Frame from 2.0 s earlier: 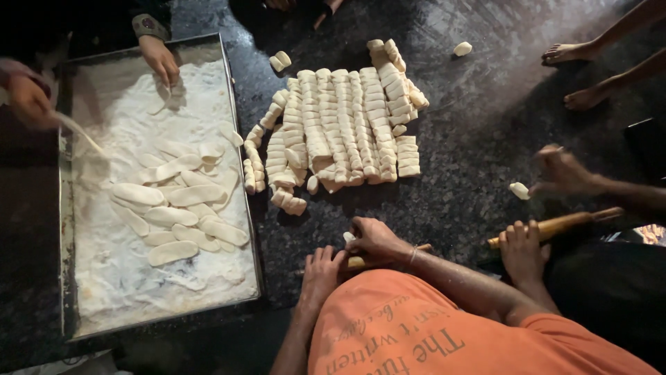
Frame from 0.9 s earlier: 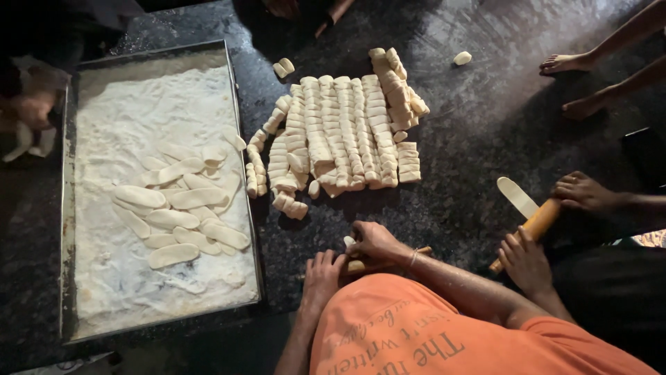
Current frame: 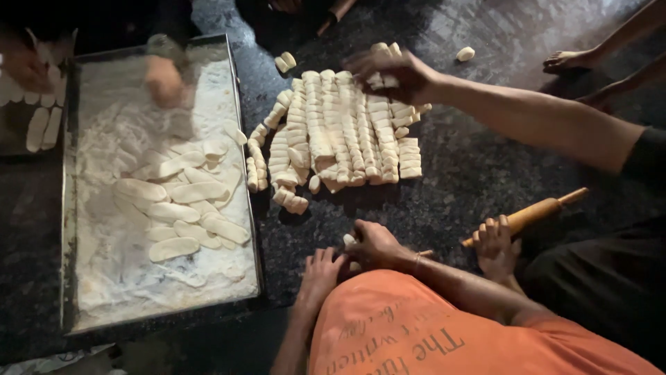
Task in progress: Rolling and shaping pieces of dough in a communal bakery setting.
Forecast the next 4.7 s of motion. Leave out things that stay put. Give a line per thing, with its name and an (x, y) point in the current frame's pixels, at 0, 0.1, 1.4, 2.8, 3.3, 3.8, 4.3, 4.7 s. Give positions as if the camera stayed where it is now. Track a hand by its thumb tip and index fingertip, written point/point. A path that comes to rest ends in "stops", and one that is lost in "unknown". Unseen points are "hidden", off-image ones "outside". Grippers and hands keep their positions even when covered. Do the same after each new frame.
thin wooden rolling pin: (359, 266) (359, 269) (358, 245) (359, 268) (358, 260) (318, 241) (323, 281) (285, 306)
small dough piece: (349, 240) (349, 240) (356, 226) hidden hidden hidden hidden hidden
small dough piece: hidden hidden hidden (356, 219) (346, 234) (341, 236) (341, 236) (346, 252)
short segmented dough chunk: hidden hidden hidden (326, 229) (298, 204) stops
left hand: (342, 272)/(344, 255) (342, 273)/(345, 255) (353, 268)/(337, 245) (331, 238)/(324, 224) (344, 278)/(344, 257) (331, 255)/(309, 230) (349, 263)/(337, 250) (342, 243)/(334, 238)
right hand: (346, 247)/(357, 239) (348, 247)/(358, 238) (373, 211)/(381, 213) (352, 219)/(356, 215) (347, 243)/(349, 219) (350, 190)/(354, 189) (354, 231)/(359, 219) (343, 236)/(347, 230)

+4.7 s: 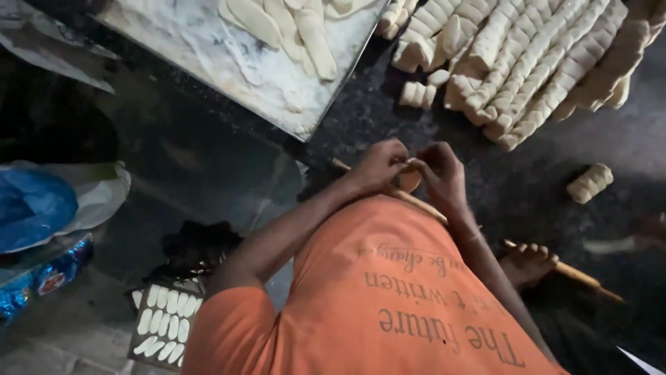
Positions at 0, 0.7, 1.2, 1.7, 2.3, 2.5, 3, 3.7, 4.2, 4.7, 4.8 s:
large floured metal tray: (250, 47) (250, 47) outside outside outside outside outside stops
short segmented dough chunk: (417, 95) (417, 95) (417, 95) (417, 95) (417, 95) (417, 95) (417, 95) (405, 87) (403, 156) (419, 147) (418, 149)
left hand: (407, 164)/(404, 153) (206, 9)/outside (203, 76)/(171, 64) (212, 82)/(179, 66) (209, 75)/(170, 57) (210, 68)/(170, 48) (320, 20)/outside (384, 142)/(391, 123) (398, 141)/(400, 118) (270, 46)/(239, 40) (251, 35)/(219, 37)
right hand: (414, 159)/(422, 157) (416, 154)/(415, 154) (336, 80)/(355, 84) (347, 91)/(360, 90) (344, 75)/(353, 80) (343, 88)/(350, 95) (370, 122)/(372, 126) (412, 101)/(423, 74) (401, 162)/(409, 152) (417, 154)/(429, 146) (419, 154)/(431, 146)

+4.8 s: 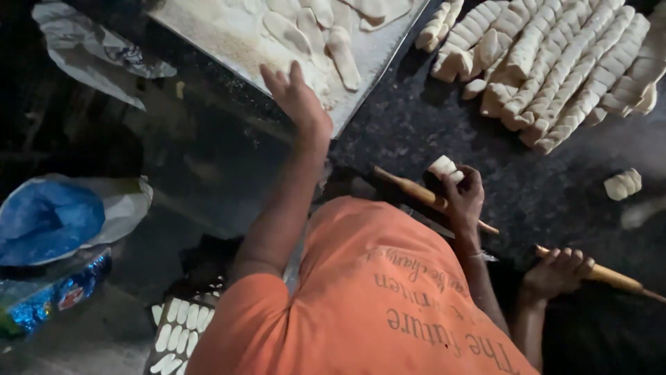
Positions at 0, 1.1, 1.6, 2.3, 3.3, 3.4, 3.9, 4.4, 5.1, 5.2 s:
thin wooden rolling pin: (429, 198) (429, 198) (422, 219) (436, 214) (446, 195) (446, 195) (446, 195) (456, 194) (437, 208) (434, 209)
short segmented dough chunk: (445, 169) (434, 120) (434, 120) (434, 120) (438, 105) (431, 127) hidden hidden hidden hidden
small dough piece: hidden (463, 205) (449, 199) (451, 191) (236, 12) (235, 53) stops
small dough piece: hidden hidden hidden hidden hidden hidden (474, 170) (462, 175) (274, 27) (274, 27)
left hand: (299, 60)/(267, 59) (434, 213)/(459, 196) (409, 208)/(418, 197) (413, 214)/(419, 188) (284, 57)/(276, 38) (321, 89)/(306, 63) (434, 136)/(440, 125) (419, 203)/(424, 182) (420, 204)/(415, 187) (423, 192)/(418, 180)
right hand: (447, 173)/(459, 167) (460, 205)/(474, 198) (447, 198)/(462, 195) (475, 209)/(476, 208) (441, 112)/(464, 99) (435, 129)/(447, 122) (458, 171)/(469, 164) (450, 179)/(467, 171) (467, 189)/(473, 191) (462, 177)/(473, 174)

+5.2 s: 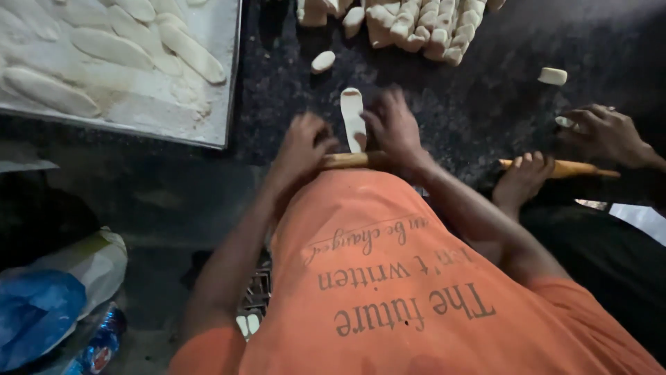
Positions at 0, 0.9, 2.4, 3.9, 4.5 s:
thin wooden rolling pin: (352, 160) (333, 163) (333, 163) (333, 163) (332, 127)
small dough piece: (324, 61) (340, 112) (330, 140) hidden hidden
left hand: (336, 146)/(326, 136) (279, 140)/(272, 112) (318, 123)/(312, 116) (294, 115)/(296, 89) (316, 144)/(303, 121)
right hand: (366, 113)/(377, 103) (330, 114)/(341, 103) (325, 107)/(331, 96) (343, 117)/(354, 103) (351, 92)/(365, 89)

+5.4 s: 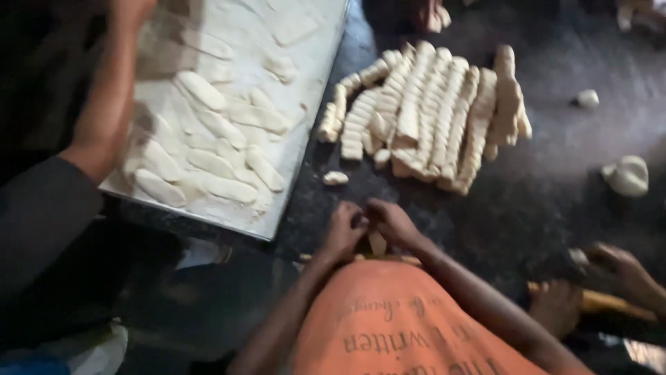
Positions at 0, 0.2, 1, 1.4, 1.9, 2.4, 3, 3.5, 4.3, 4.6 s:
thin wooden rolling pin: (364, 257) (364, 257) (364, 257) (364, 257) (364, 257) (364, 257) (372, 229) (371, 205) (370, 249) (370, 249)
small dough piece: (377, 241) (356, 232) (346, 212) (349, 218) (342, 182) hidden hidden hidden hidden hidden
small dough piece: (335, 178) (335, 178) (357, 201) (364, 194) (373, 194) (375, 194) (370, 205) (378, 211) (335, 202) (230, 146)
left hand: (364, 222)/(358, 210) (353, 224)/(346, 219) (351, 215)/(344, 211) (354, 220)/(347, 214) (348, 175)/(344, 172) (281, 101)/(280, 103) (354, 242)/(354, 222) (357, 222)/(349, 191) (333, 197)/(327, 194) (251, 150)/(245, 144)
right hand: (366, 214)/(367, 209) (350, 187)/(350, 175) (358, 208)/(366, 194) (363, 200)/(369, 189) (368, 201)/(375, 189) (371, 196)/(379, 190) (375, 207)/(382, 202) (400, 176)/(402, 178) (383, 203)/(380, 198) (373, 246)/(366, 235)

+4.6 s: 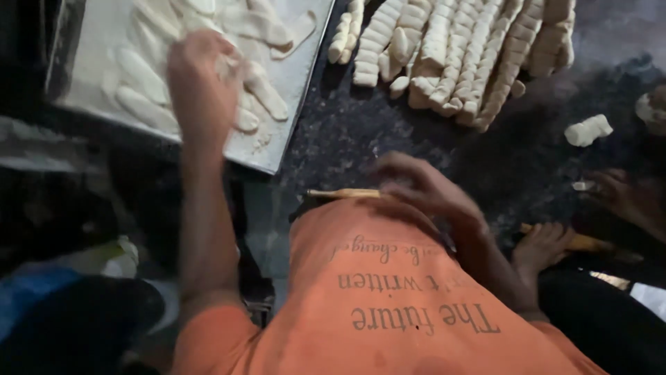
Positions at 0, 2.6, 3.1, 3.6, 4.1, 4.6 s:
thin wooden rolling pin: (364, 194) (364, 194) (364, 194) (364, 194) (395, 215) (385, 217)
right hand: (383, 195)/(376, 183) (362, 366)/(350, 363) (612, 354)/(573, 305) (547, 252)/(539, 231) (445, 230)/(448, 207) (392, 71)/(417, 50)

